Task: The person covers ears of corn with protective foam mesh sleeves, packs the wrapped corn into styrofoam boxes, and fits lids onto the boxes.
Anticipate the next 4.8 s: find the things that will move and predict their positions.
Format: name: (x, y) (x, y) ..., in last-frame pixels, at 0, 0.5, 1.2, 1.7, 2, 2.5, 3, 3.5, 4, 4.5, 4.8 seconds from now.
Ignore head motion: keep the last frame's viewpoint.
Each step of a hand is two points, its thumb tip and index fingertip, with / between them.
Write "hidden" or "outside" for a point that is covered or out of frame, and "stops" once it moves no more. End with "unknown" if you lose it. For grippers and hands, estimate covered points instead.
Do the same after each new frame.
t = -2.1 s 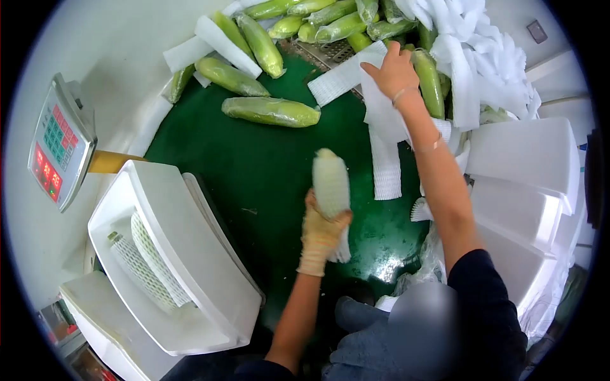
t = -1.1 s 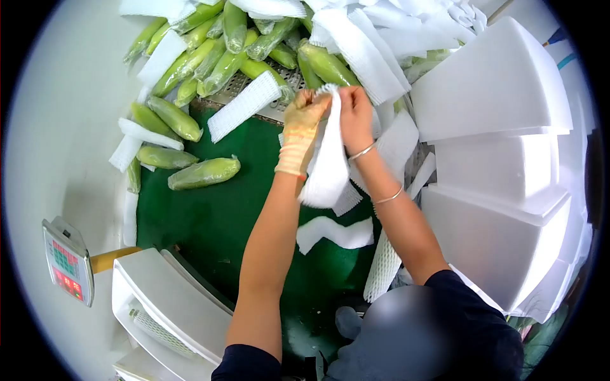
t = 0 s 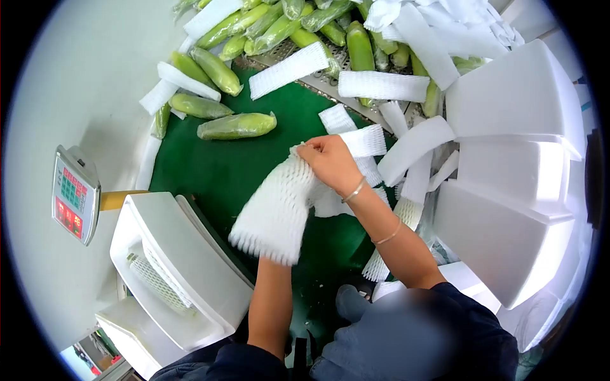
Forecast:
green ear of corn: (289, 186) (275, 173) (275, 212) (248, 168) stops
white foam mesh sleeve: (276, 208) (272, 168) (275, 212) (249, 170) stops
green ear of corn: (313, 46) (313, 46) (313, 46) (313, 46) (314, 51) (317, 65) (289, 128) (309, 163) (334, 197) stops
white foam mesh sleeve: (288, 70) (288, 70) (328, 140) (335, 127) (322, 19) (273, 125) (291, 127) (309, 170) (334, 197) stops
green ear of corn: hidden hidden hidden (293, 2) (293, 2) (293, 2) (293, 2) (293, 2) (293, 2) (302, 70) (312, 142)
white foam mesh sleeve: hidden hidden hidden (351, 149) (351, 149) (351, 149) (351, 149) (351, 149) (338, 155) (283, 98) (276, 196)
left hand: (272, 176)/(283, 164) (278, 179)/(272, 164) (293, 216)/(265, 208) (281, 108)/(280, 94) (303, 41)/(309, 40) (294, 83)/(311, 78) (267, 127)/(273, 120) (323, 178)/(300, 167) (297, 124)/(296, 103) (292, 86)/(285, 86) (288, 154)/(308, 142)
right hand: (303, 149)/(310, 158) (317, 125)/(319, 117) (348, 151)/(353, 131) (307, 86)/(306, 79) (344, 32)/(336, 38) (312, 91)/(331, 98) (310, 111)/(311, 120) (356, 123)/(367, 107) (366, 111)/(370, 105) (307, 88)/(307, 94) (321, 134)/(323, 146)

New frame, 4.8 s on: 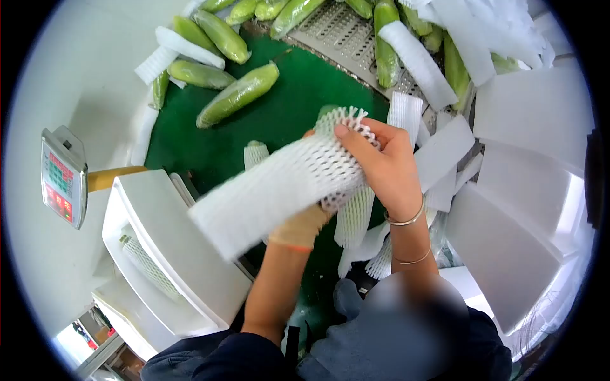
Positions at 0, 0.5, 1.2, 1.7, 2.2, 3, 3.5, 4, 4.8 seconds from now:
green ear of corn: (255, 155) (255, 155) (255, 155) (294, 216) (119, 324) (144, 263) stops
white foam mesh sleeve: (255, 157) (255, 157) (255, 157) (295, 210) (120, 320) (144, 255) stops
green ear of corn: (355, 214) (355, 214) (362, 188) (337, 181) (126, 301) (149, 253) stops
white foam mesh sleeve: (355, 214) (355, 214) (361, 192) (338, 184) (126, 300) (149, 246) stops
green ear of corn: (332, 129) (304, 124) (231, 218) (275, 189) (116, 312) (135, 271) stops
white foam mesh sleeve: (281, 186) (304, 120) (239, 194) (277, 178) (115, 298) (134, 261) stops
plastic ice pack: hidden hidden hidden hidden hidden hidden hidden (176, 274) (99, 313)
left hand: (298, 137)/(324, 124) (304, 139)/(302, 139) (235, 233)/(255, 229) (298, 205)/(277, 188) (121, 332)/(122, 308) (83, 341)/(78, 334) (141, 356)/(142, 353) (170, 306)/(161, 290) (117, 354)/(104, 341)
right hand: (344, 120)/(343, 133) (340, 121)/(344, 131) (346, 198)/(382, 171) (332, 198)/(329, 177) (122, 325)/(118, 284) (180, 350)/(159, 343) (147, 270)/(154, 258) (139, 302)/(138, 305) (197, 367)/(199, 363)

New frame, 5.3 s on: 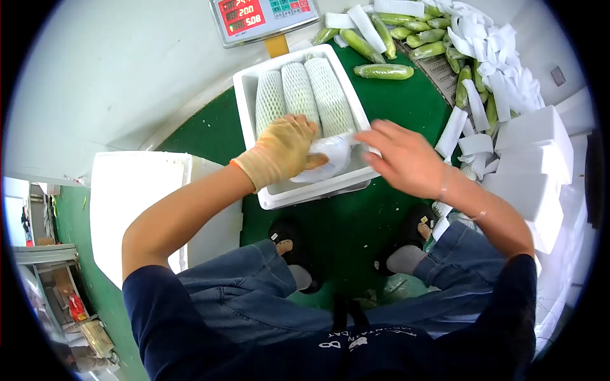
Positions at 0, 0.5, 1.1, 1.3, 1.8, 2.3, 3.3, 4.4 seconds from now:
green ear of corn: (329, 97) (329, 97) (329, 97) (329, 97) (390, 127) hidden hidden hidden
white foam mesh sleeve: (329, 97) (329, 97) (329, 97) (329, 97) (386, 121) hidden hidden hidden
small white styrofoam box: (305, 126) (305, 126) (305, 126) (305, 126) (359, 156) hidden hidden hidden
plastic ice pack: (327, 157) (313, 164) (314, 164) (314, 164) (343, 197) hidden hidden hidden
small white styrofoam box: hidden hidden hidden hidden hidden hidden (551, 239) (528, 271)
left hand: (322, 171)/(313, 141) (321, 122)/(323, 94) (283, 95)/(276, 85) (226, 135)/(230, 133) (323, 183)/(340, 169) unknown
right hand: (370, 160)/(364, 143) (331, 171)/(316, 151) (328, 181)/(315, 154) (365, 122)/(373, 105) (426, 184)/(426, 170) unknown

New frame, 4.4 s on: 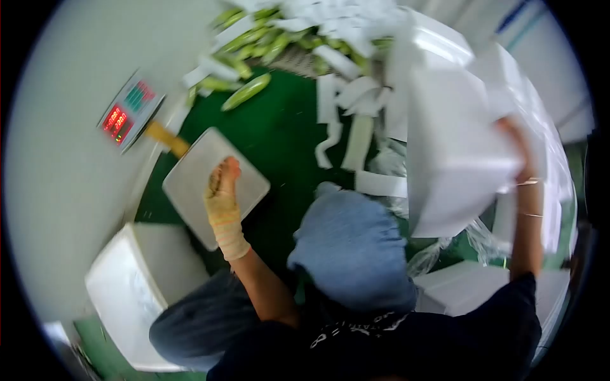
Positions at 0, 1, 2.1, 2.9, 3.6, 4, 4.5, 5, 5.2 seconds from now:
corn ear in white foam mesh: (358, 143) (358, 143) (332, 100) (283, 60) stops
small white styrofoam box: (457, 152) (195, 195) (190, 190) stops
green ear of corn: (246, 92) (246, 92) (246, 92) (246, 92) (246, 92) (246, 85) (241, 74) (274, 79) (251, 61)
white foam mesh sleeve: hidden (338, 96) (316, 94) (247, 57) (250, 69) (234, 69) (235, 65) (271, 75) (248, 59)
white foam mesh sleeve: hidden hidden hidden (289, 89) (289, 89) (289, 89) (277, 100) (277, 56) (243, 91)
left hand: (230, 171)/(234, 163) (227, 230)/(213, 217) (311, 103)/(307, 95) (250, 67)/(252, 68) (251, 93)/(255, 97) (242, 96)/(247, 94) (249, 81)/(248, 86) (278, 92)/(273, 89) (237, 81)/(237, 81)
right hand: (490, 138)/(481, 129) (274, 193)/(265, 177) (321, 101)/(341, 104) (257, 57)/(255, 56) (254, 79)/(261, 79) (243, 79)/(251, 83) (276, 85)/(278, 73) (265, 45)/(267, 44) (238, 77)/(239, 79)

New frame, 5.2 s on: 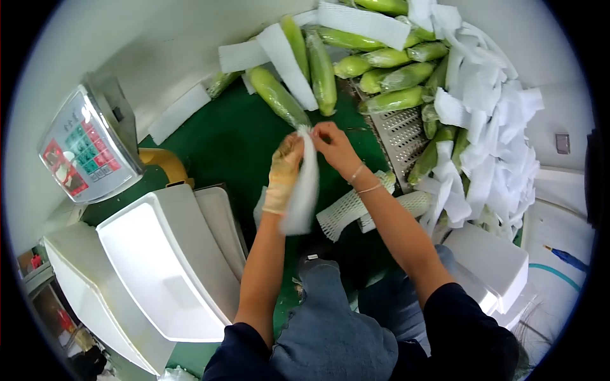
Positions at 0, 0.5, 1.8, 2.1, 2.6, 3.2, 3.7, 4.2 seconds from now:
green ear of corn: (277, 96) (287, 114) (340, 166) stops
white foam mesh sleeve: (302, 186) (294, 173) (340, 165) stops
green ear of corn: (321, 73) (321, 73) (321, 73) (321, 73) (319, 63) (294, 119) (395, 149) (347, 235)
white foam mesh sleeve: hidden hidden (375, 134) (340, 111) (318, 119) (295, 123) (395, 154) (347, 235)
white foam mesh sleeve: (261, 208) (261, 208) (261, 208) (261, 208) (261, 208) (261, 208) (267, 202) (293, 156)
left hand: (307, 144)/(307, 137) (296, 136)/(302, 135) (311, 151)/(313, 142) (329, 77)/(329, 75) (320, 94)/(311, 100) (290, 137)/(288, 134) (272, 191)/(253, 178) (294, 134)/(295, 126)
right hand: (312, 135)/(313, 135) (309, 140)/(315, 145) (354, 97)/(352, 93) (333, 76)/(329, 78) (328, 92)/(332, 96) (311, 113)/(318, 119) (377, 176)/(395, 145) (303, 126)/(305, 105)

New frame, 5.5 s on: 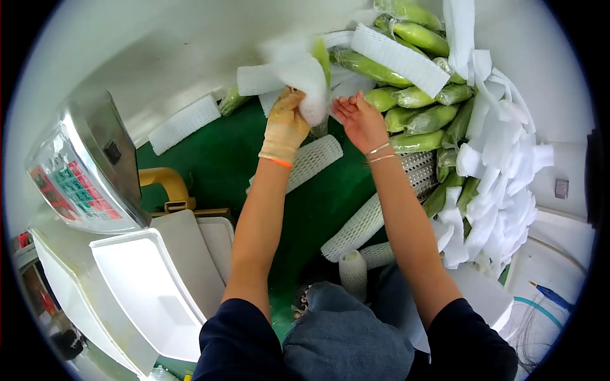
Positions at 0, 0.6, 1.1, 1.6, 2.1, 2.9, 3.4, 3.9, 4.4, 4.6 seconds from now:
green ear of corn: (321, 67) (318, 70) (343, 162) (387, 211) (374, 279) (374, 279) (374, 279) (374, 279) (374, 279) hidden
white foam mesh sleeve: (300, 81) (327, 134) (367, 167) (387, 209) (377, 278) (377, 278) (377, 278) (377, 278) (377, 278) hidden
green ear of corn: (234, 98) (234, 98) (234, 98) (234, 98) (234, 98) (277, 84) (340, 134) (334, 130) (322, 167) (306, 171)
white foam mesh sleeve: (184, 124) (184, 124) (184, 124) (184, 124) (231, 139) (293, 140) (347, 222) (334, 195) (323, 194) (305, 163)
left hand: (300, 91)/(307, 83) (316, 102)/(305, 110) (331, 172)/(331, 163) (346, 154)/(343, 145) (231, 124)/(225, 117) (259, 100)/(252, 87) (329, 164)/(329, 162) (328, 154)/(314, 155) (305, 152)/(305, 156) (286, 127)/(287, 137)
right hand: (362, 91)/(348, 97) (326, 108)/(330, 116) (350, 141)/(353, 150) (382, 189)/(376, 167) (348, 200)/(342, 166) (315, 99)/(321, 85) (349, 170)/(340, 167) (348, 163)/(348, 167) (330, 133)/(332, 144) (323, 134)/(318, 142)

